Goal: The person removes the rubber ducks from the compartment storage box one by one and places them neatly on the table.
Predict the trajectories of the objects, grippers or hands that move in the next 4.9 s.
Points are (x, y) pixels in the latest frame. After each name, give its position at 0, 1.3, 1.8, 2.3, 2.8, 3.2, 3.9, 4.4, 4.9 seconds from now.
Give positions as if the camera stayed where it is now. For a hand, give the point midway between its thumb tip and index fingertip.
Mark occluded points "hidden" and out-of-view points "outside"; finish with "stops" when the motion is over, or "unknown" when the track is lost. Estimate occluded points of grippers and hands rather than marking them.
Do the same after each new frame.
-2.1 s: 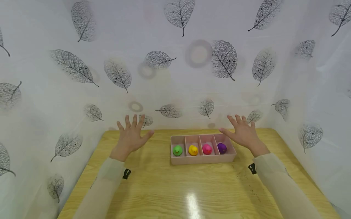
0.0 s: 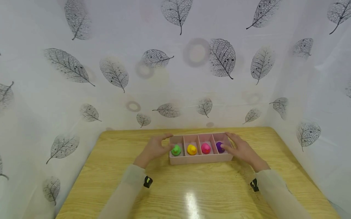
green rubber duck: (176, 150) (176, 150) (176, 150) (176, 149) (176, 149) (177, 146) (169, 140) (159, 139) (153, 142)
left hand: (173, 141) (177, 149) (177, 150) (175, 152) (177, 152) (178, 148) (170, 142) (160, 141) (153, 143)

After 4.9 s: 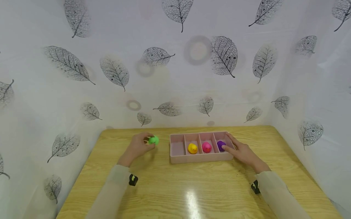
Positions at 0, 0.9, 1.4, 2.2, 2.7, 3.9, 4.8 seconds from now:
green rubber duck: (154, 141) (153, 148) stops
left hand: (154, 142) (154, 149) (153, 150) (154, 150) (156, 141) (185, 141) (194, 143)

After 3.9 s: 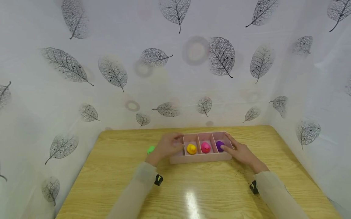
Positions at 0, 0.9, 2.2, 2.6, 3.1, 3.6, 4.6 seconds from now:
yellow rubber duck: (191, 149) (191, 149) (191, 148) (192, 148) (192, 149) (193, 149) (185, 139)
left hand: (184, 141) (192, 143) (193, 148) (193, 150) (193, 151) (193, 152) (186, 141)

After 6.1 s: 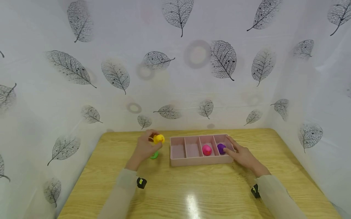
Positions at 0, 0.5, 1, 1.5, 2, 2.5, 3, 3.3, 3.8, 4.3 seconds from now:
yellow rubber duck: (159, 139) (147, 139) (137, 141) (135, 146) (137, 149) (139, 152) stops
left hand: (160, 140) (149, 139) (138, 141) (138, 145) (137, 149) (139, 151) (140, 154) (140, 155) (140, 155) (141, 149)

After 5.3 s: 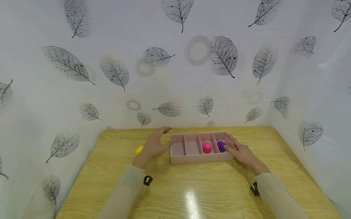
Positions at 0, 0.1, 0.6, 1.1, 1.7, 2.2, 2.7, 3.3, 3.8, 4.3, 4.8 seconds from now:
pink rubber duck: (207, 148) (207, 148) (207, 148) (207, 148) (207, 148) (207, 148) (207, 146) (208, 147) (208, 146) (207, 143) (202, 136)
left hand: (172, 135) (175, 135) (189, 136) (197, 140) (205, 144) (209, 146) (210, 147) (209, 148) (208, 148) (209, 146) (205, 138)

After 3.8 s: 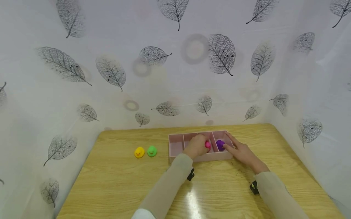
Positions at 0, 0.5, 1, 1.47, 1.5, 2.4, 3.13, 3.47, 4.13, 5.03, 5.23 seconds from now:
pink rubber duck: (207, 145) (206, 142) (201, 135) (188, 131) (187, 130) (164, 129) (145, 134) (139, 136) (129, 145) (127, 153) (126, 153)
left hand: (207, 148) (208, 145) (204, 137) (192, 132) (191, 132) (166, 129) (146, 134) (140, 137) (130, 145) (128, 153) (127, 153)

